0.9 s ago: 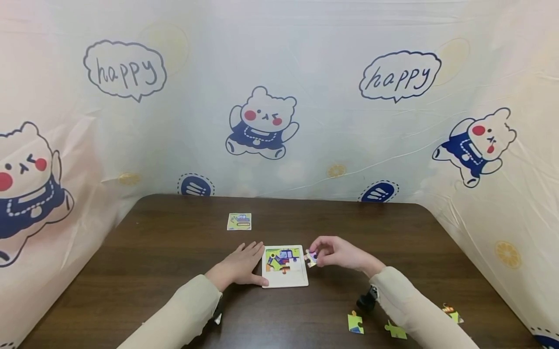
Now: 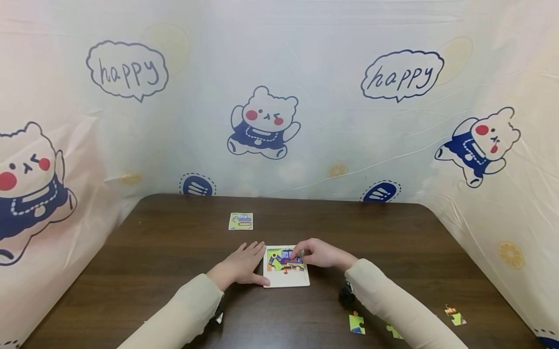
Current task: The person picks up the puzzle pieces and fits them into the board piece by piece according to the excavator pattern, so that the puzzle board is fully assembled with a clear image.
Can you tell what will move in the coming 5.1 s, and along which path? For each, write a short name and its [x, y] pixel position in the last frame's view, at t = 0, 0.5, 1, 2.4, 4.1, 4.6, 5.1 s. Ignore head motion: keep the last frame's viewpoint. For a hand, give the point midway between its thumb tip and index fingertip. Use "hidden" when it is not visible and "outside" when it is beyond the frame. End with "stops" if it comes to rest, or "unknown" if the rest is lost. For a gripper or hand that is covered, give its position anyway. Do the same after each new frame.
green puzzle piece with blue corner: [357, 324] [357, 324] [357, 324] [357, 324] [356, 323] [353, 316] [333, 284]
right hand: [287, 260] [286, 266] [285, 266] [286, 268] [349, 324] [347, 318] [325, 287]

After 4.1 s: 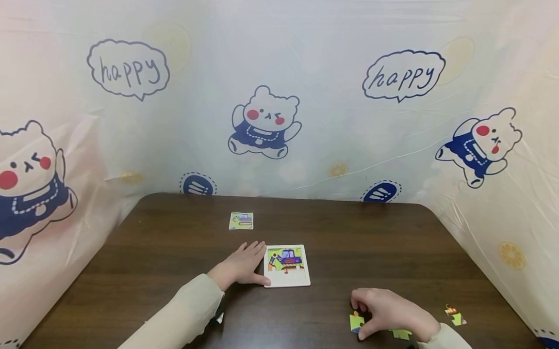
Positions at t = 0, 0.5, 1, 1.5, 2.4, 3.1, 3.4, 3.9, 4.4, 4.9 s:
green puzzle piece with blue corner: [356, 323] [354, 316] [334, 284] [298, 274] [274, 274] stops
right hand: [350, 324] [347, 318] [326, 286] [289, 276] [267, 281] [266, 281] [266, 280] [265, 280] [278, 274] [320, 271]

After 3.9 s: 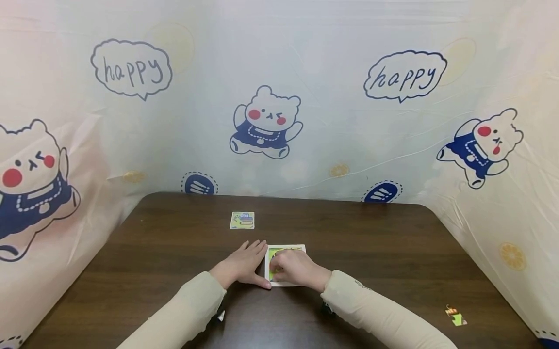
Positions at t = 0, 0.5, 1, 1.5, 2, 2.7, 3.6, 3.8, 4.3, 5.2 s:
green puzzle piece with side tabs: [400, 332] [400, 332] [400, 332] [400, 332] [400, 332] [394, 315] [346, 273] [331, 271] [300, 271] [287, 273]
right hand: [266, 279] [279, 273] [321, 270] [357, 290] [381, 310] [388, 317] [337, 277] [321, 274] [290, 272] [277, 276]

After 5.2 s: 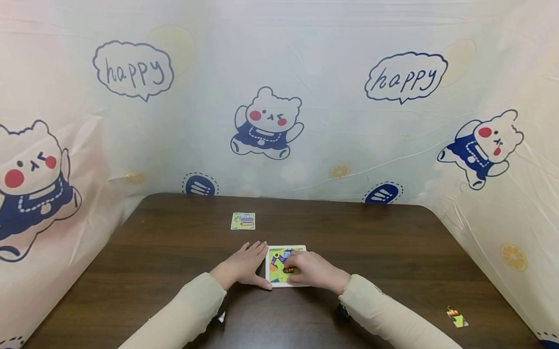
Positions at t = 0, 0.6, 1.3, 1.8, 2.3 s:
right hand: [278, 278] [279, 279] [282, 276] [305, 263] [356, 264]

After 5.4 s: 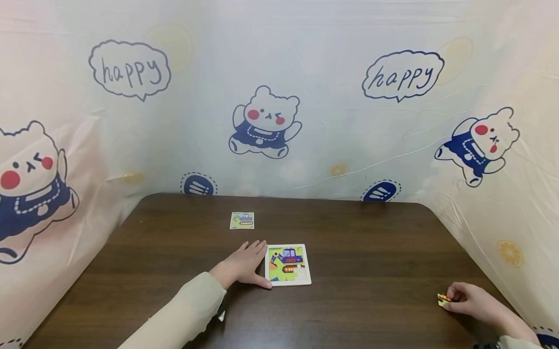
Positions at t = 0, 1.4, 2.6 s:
green puzzle piece with orange stripe: [445, 301] [345, 260] [302, 272]
right hand: [441, 304] [336, 263] [290, 278]

